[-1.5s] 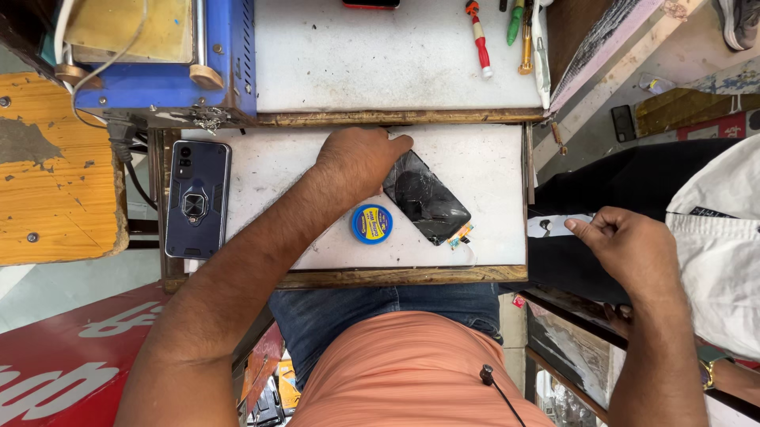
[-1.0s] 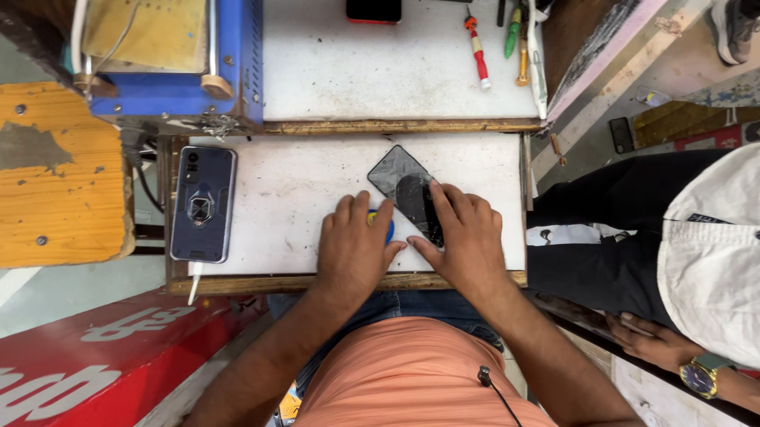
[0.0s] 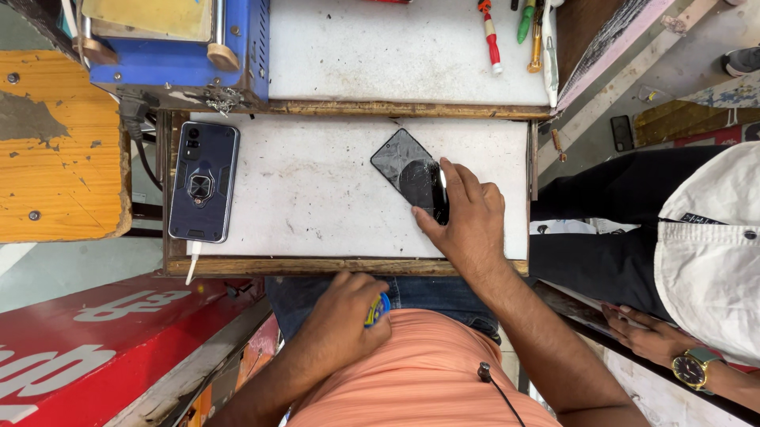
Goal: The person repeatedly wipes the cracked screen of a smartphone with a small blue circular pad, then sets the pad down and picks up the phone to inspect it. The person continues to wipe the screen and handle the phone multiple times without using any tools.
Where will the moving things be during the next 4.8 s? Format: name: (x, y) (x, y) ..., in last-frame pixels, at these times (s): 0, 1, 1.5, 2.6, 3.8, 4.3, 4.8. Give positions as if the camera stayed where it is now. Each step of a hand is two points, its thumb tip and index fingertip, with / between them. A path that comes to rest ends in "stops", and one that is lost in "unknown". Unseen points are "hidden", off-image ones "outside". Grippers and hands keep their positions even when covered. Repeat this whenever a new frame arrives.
cracked black phone screen: (413, 177) (429, 165) (427, 166) (427, 172) (430, 207) stops
small round blue wire spool: (376, 310) (308, 310) (335, 345) (246, 256) (230, 238) stops
left hand: (384, 322)/(382, 286) (322, 321)/(331, 294) (345, 353)/(362, 334) (265, 257)/(256, 229) (393, 220)/(420, 166) stops
right hand: (417, 214)/(446, 163) (428, 197)/(463, 143) (426, 201)/(460, 153) (446, 190)/(453, 171) (441, 176)/(458, 177) (451, 180)/(476, 189) (480, 198)/(503, 211)

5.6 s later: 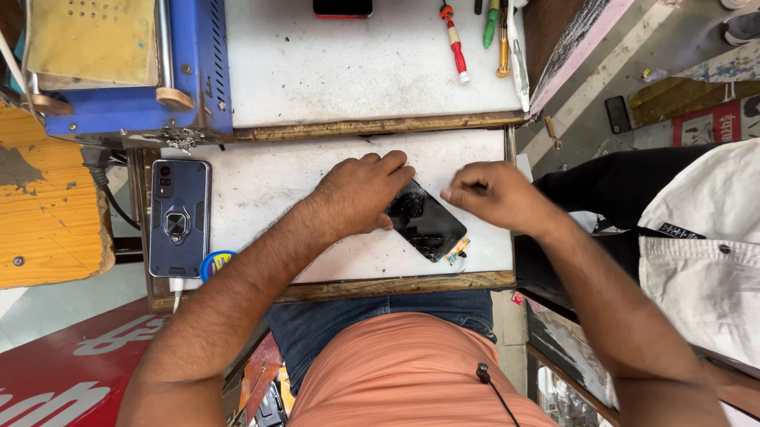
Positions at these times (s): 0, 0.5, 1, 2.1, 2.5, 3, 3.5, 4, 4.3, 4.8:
cracked black phone screen: (419, 216) (420, 215) (421, 217) (420, 217) (419, 217) (412, 208) (412, 208) (404, 215) (412, 205) (416, 219)
small round blue wire spool: (217, 266) (217, 266) (217, 266) (217, 266) (252, 253) (293, 239) (329, 226) (332, 228) (332, 230) (352, 228)
left hand: (383, 233)/(406, 175) (384, 231)/(405, 175) (386, 233)/(407, 173) (381, 232)/(405, 173) (382, 233)/(405, 172) (349, 221)/(345, 175) (342, 237)/(328, 215) (337, 229)/(334, 209) (336, 224)/(326, 200) (356, 214)/(356, 204)
right hand: (442, 198)/(449, 201) (427, 182)/(445, 178) (462, 199)/(490, 200) (573, 289)/(600, 305) (595, 315)/(614, 330) (622, 277)/(600, 275) (517, 242)/(528, 217) (409, 229)/(421, 165) (422, 206)/(413, 196) (432, 216)/(409, 196)

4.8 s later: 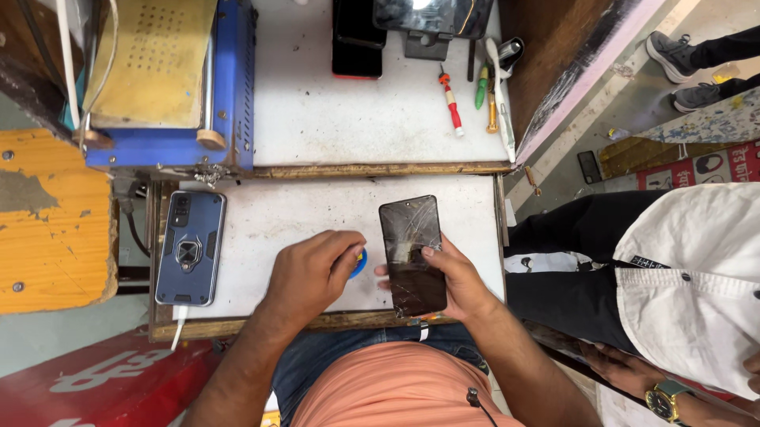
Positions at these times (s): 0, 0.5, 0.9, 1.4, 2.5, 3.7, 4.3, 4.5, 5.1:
cracked black phone screen: (413, 255) (430, 253) (445, 254) (461, 243) (424, 231) (378, 224) (405, 246) (412, 256) (373, 249)
small round blue wire spool: (354, 261) (365, 275) (368, 312) (348, 349) (292, 260) stops
left hand: (358, 248)/(358, 238) (371, 274)/(386, 249) (373, 307)/(390, 279) (353, 343)/(376, 312) (378, 263)/(374, 245) (364, 241)/(368, 239) (393, 261)/(402, 254) (396, 271)/(403, 263) (360, 265)/(363, 263)
right hand: (428, 252)/(406, 233) (481, 231)/(410, 220) (508, 236)/(424, 224) (532, 228)/(442, 208) (472, 214)/(401, 208) (483, 218)/(472, 240) (431, 224)/(461, 239) (449, 215)/(477, 237) (604, 192)/(607, 186)

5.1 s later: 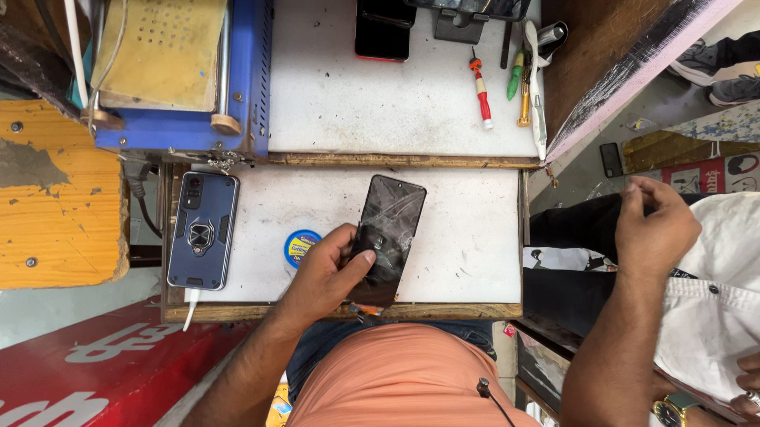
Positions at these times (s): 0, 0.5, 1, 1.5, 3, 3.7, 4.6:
cracked black phone screen: (386, 241) (408, 260) (408, 273) (389, 248) hidden hidden hidden
left hand: (372, 256)/(374, 254) (398, 266)/(402, 255) (393, 279)/(398, 276) (371, 251)/(384, 239) (223, 23)/(189, 26) (224, 35)/(194, 24) (207, 49)/(192, 38)
right hand: (630, 193)/(634, 187) (434, 256)/(427, 223) (458, 230)/(463, 224) (654, 174)/(654, 166) (442, 231)/(438, 217) (445, 234)/(436, 217) (438, 236)/(434, 223)

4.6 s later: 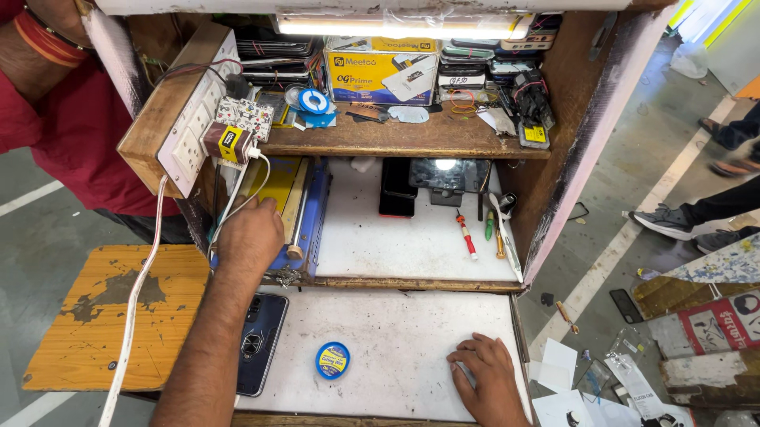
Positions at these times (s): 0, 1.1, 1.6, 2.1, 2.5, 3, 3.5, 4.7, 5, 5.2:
left hand: (280, 211)/(272, 206) (304, 169)/(285, 180) (304, 167)/(286, 175) (303, 190)/(291, 194) (301, 190)/(290, 200) (303, 177)/(291, 199) (301, 181)/(289, 206) (298, 180)/(282, 207) (300, 177)/(282, 204) (295, 170)/(282, 185)

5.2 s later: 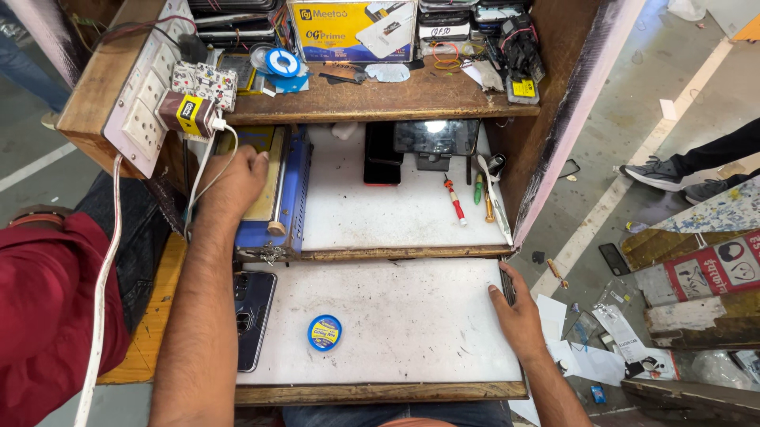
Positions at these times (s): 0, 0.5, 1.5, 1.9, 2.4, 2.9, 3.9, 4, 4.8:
left hand: (273, 142)/(261, 158) (307, 151)/(273, 140) (331, 137)/(282, 120) (326, 142)/(281, 124) (324, 142)/(280, 125) (321, 146)/(280, 128) (286, 141)/(265, 126) (278, 157)/(262, 176) (281, 161)/(264, 186)
right hand: (486, 280)/(499, 254) (485, 267)/(495, 241) (238, 50)/(246, 42) (240, 63)/(252, 55) (234, 62)/(245, 52) (258, 84)/(266, 62) (422, 290)/(421, 265) (421, 291)/(419, 266) unknown

